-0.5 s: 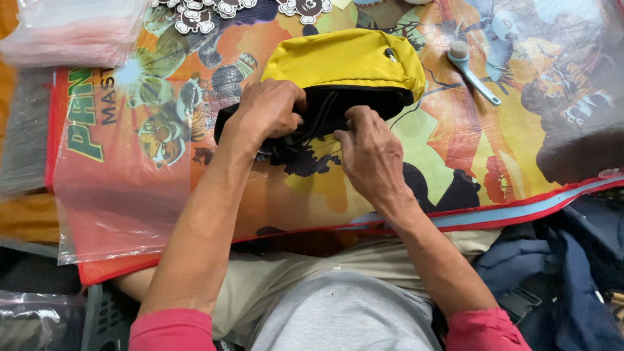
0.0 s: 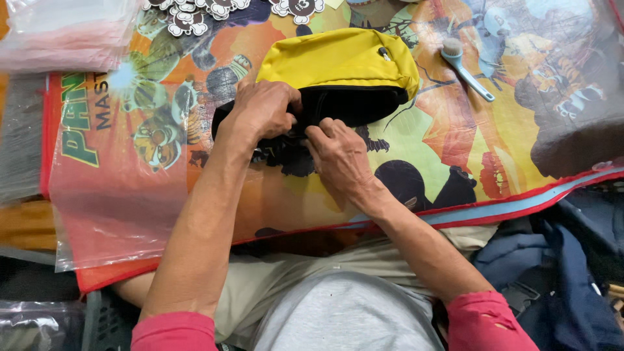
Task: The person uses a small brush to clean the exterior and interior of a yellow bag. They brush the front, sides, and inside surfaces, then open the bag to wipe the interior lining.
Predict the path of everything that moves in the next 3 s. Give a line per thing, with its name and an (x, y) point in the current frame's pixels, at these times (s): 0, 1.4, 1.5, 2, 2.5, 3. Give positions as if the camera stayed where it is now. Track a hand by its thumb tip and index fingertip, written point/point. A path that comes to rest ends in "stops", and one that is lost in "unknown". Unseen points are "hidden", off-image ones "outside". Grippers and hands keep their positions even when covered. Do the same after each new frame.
left hand: (290, 118)/(298, 118) (291, 117)/(302, 117) (299, 125)/(304, 120) (297, 118)/(303, 114) (273, 114)/(288, 114) (285, 103)/(294, 107)
right hand: (306, 138)/(308, 132) (387, 120)/(398, 127) (387, 115)/(400, 120) (298, 164)/(278, 147) (369, 142)/(356, 151) (286, 145)/(291, 138)

